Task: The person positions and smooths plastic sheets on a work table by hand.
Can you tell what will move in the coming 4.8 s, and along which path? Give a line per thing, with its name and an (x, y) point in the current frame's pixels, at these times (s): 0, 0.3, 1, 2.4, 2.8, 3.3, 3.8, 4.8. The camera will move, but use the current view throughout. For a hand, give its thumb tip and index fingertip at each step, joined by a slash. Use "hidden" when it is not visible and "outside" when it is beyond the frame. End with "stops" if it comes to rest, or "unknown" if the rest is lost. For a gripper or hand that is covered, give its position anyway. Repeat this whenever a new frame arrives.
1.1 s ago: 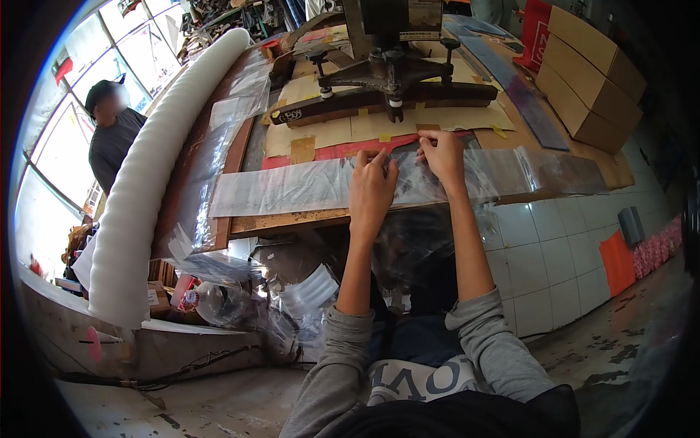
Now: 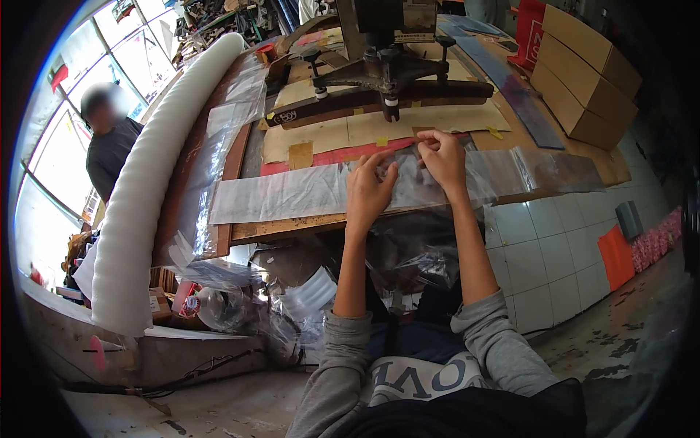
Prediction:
left hand: (394, 165)/(390, 154) (393, 171)/(395, 167) (393, 172)/(394, 168) (388, 164)/(380, 153) (386, 164)/(378, 152) (386, 165)/(379, 153) (385, 162)/(376, 151) (387, 161)/(380, 147)
right hand: (419, 140)/(418, 137) (429, 132)/(433, 120) (427, 134)/(421, 125) (415, 137)/(398, 121) (408, 135)/(401, 129) (411, 143)/(397, 128) (407, 138)/(399, 126) (405, 138)/(401, 135)

